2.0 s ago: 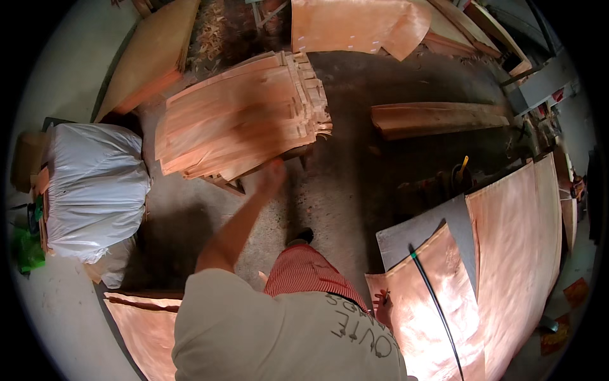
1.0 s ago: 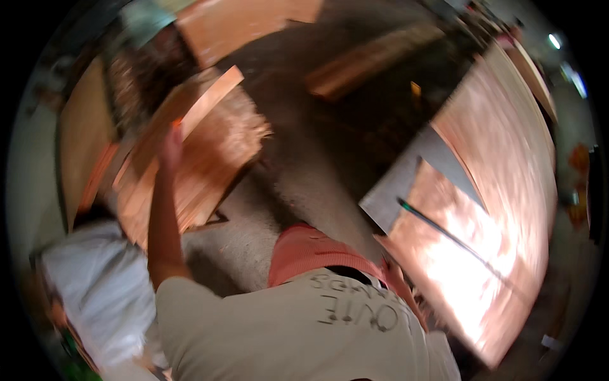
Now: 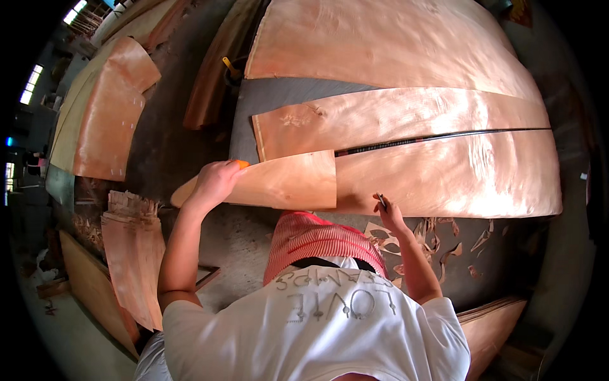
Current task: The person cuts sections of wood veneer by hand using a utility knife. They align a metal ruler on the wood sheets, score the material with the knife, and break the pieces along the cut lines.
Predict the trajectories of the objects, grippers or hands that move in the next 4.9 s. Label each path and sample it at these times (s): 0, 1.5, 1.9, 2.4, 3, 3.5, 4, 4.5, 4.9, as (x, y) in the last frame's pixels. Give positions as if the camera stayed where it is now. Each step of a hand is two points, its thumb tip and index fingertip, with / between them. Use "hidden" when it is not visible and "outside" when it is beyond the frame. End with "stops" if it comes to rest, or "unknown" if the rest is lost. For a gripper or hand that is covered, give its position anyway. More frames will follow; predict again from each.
narrow veneer strip: (266, 181) (277, 136) (275, 135) (275, 136) (275, 136) (276, 135) (279, 135) (278, 135) (283, 134)
black utility knife: (383, 202) (347, 104) (346, 105) (343, 103) (312, 120) (316, 132) (345, 115) (331, 113) (354, 135)
left hand: (244, 170)/(242, 167) (299, 132)/(291, 115) (301, 130)/(291, 115) unknown
right hand: (380, 203)/(375, 200) (339, 110)/(345, 111) (340, 108)/(346, 112) (340, 106)/(346, 108) (322, 126)/(318, 118) (329, 140)/(320, 133) (362, 111)/(341, 116) (347, 119)/(338, 116) (362, 143)/(361, 133)

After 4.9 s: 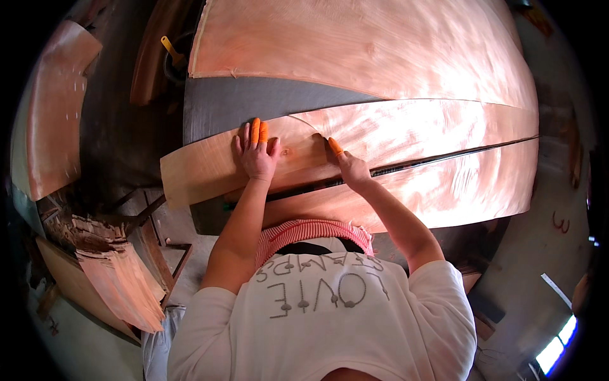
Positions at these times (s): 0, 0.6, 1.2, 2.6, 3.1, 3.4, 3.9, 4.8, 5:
narrow veneer strip: (245, 158) (244, 163) (243, 157) outside stops
black utility knife: (332, 148) (318, 150) (329, 126) (323, 125) (383, 161) (422, 230) (537, 289) (545, 273) (539, 253)
white tape strip: (557, 290) (557, 290) (557, 290) (557, 290) (557, 290) (557, 290) (557, 290) (549, 290) (534, 264)
left hand: (277, 140)/(265, 125) (276, 141)/(264, 127) (275, 163)/(256, 134) (307, 137)/(307, 113) (299, 165)/(298, 138) stops
right hand: (340, 161)/(340, 145) (327, 155)/(328, 148) (320, 127)/(314, 131) (316, 129)/(312, 136) (378, 153)/(371, 151) (420, 224)/(419, 219) (545, 282)/(547, 277) (556, 280)/(556, 276) (546, 245)/(547, 241)

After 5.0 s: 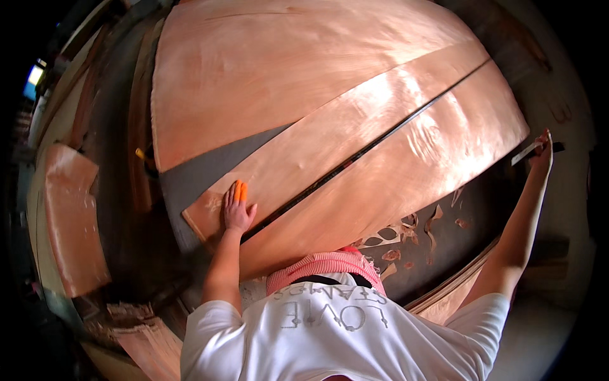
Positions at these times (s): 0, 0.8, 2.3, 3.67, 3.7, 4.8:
black utility knife: (546, 149) (381, 193) (259, 165) (263, 183) (263, 183) (235, 184)
white tape strip: (525, 152) (364, 238) (260, 179) (248, 181) (248, 181) (218, 193)
left hand: (254, 205)/(244, 184) (259, 203)/(247, 184) (258, 196)/(246, 180) (249, 206)/(236, 188) (250, 206)/(238, 188) (228, 208)/(216, 196)
right hand: (546, 133)/(544, 129) (379, 197)/(375, 197) (254, 175)/(258, 176) (255, 190)/(259, 195) (256, 190)/(260, 195) (227, 190)/(232, 193)

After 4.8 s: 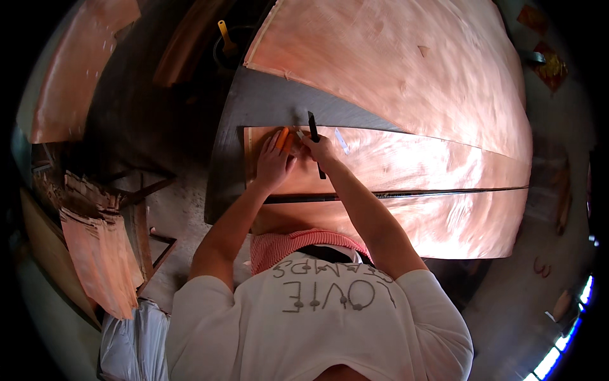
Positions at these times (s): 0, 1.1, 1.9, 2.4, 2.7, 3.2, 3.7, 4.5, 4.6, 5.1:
black utility knife: (315, 136) (349, 202) (314, 234) (286, 247) (270, 223) (251, 152) (245, 97) (261, 257) (255, 251) (239, 225)
long black rod with green end: (390, 194) (390, 194) (390, 194) (366, 203) (365, 204) (359, 197) (362, 184) (230, 151) (231, 150) (219, 182)
large veneer sheet: (395, 190) (395, 190) (395, 190) (395, 190) (395, 190) (381, 205) (370, 187) (372, 202) (367, 202) (368, 218)
left hand: (295, 157)/(292, 137) (297, 167)/(297, 152) (268, 200)/(277, 187) (238, 228)/(240, 216) (233, 231)/(233, 220) (210, 206)/(215, 198) (204, 186)/(202, 185) (218, 170)/(213, 170) (219, 170)/(214, 169) (216, 188)/(212, 184)
right hand: (303, 136)/(304, 142) (344, 205)/(341, 207) (318, 240)/(315, 232) (287, 251)/(285, 241) (274, 229)/(275, 212) (253, 162)/(259, 152) (239, 112)/(250, 107) (255, 252)/(256, 250) (249, 248)/(249, 246) (231, 222)/(238, 217)

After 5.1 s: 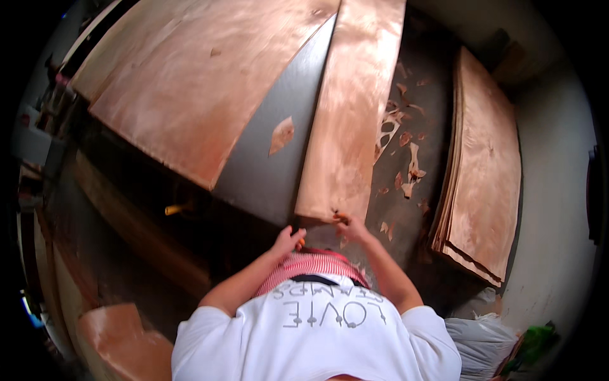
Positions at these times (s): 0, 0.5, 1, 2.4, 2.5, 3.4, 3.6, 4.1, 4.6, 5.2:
black utility knife: (340, 218) (343, 213) (406, 231) hidden hidden (520, 273) (519, 272) (516, 270) (502, 271) (501, 272)
long black rod with green end: (308, 239) (334, 250) (394, 257) (512, 296) (512, 298) (518, 286) (519, 284) (513, 282) (500, 284) (500, 282)
large veneer sheet: (352, 114) (364, 83) (397, 104) (496, 196) (498, 200) (506, 201) (505, 201) (485, 210) (474, 207) (472, 212)
left hand: (305, 231)/(301, 236) (321, 254)/(321, 247) (324, 233)/(322, 232) (437, 227)/(439, 230) (442, 230)/(444, 232) (479, 243)/(478, 245) (476, 245)/(475, 247) (466, 249)/(464, 250) (454, 250)/(452, 252) (454, 251)/(453, 253)
right hand: (336, 225)/(334, 218) (327, 214)/(333, 212) (404, 224)/(402, 231) (509, 282)/(507, 284) (510, 283)/(509, 285) (517, 272)/(516, 276) (516, 272)/(515, 275) (513, 269)/(512, 268) (499, 272)/(500, 271) (499, 272)/(500, 271)

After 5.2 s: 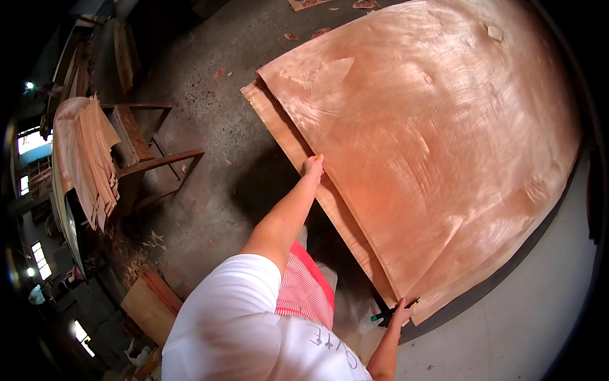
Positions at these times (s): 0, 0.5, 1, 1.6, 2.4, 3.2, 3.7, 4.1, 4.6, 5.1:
black utility knife: (410, 304) (406, 302) (395, 304) hidden hidden hidden hidden hidden hidden hidden
long black rod with green end: (381, 315) (378, 313) (370, 312) (401, 328) (478, 255) (435, 182) (484, 197) (444, 80) outside hidden
large veneer sheet: (423, 138) (416, 174) (413, 182) (451, 184) (496, 168) (481, 129) stops
left hand: (322, 154)/(322, 158) (324, 165)/(327, 176) (322, 155)/(321, 167) (330, 152)/(325, 155) (349, 215)/(349, 198) (230, 180)/(232, 169) (192, 124)/(197, 117) (164, 88)/(167, 87) (158, 51)/(161, 54) (147, 23)/(151, 25)
right hand: (404, 298)/(411, 302) (399, 297)/(405, 302) (393, 296)/(397, 301) (355, 347)/(352, 350) (342, 310)/(344, 312) (267, 282)/(277, 282) (297, 254)/(302, 256) (272, 179)/(275, 180) (291, 44)/(294, 45) outside

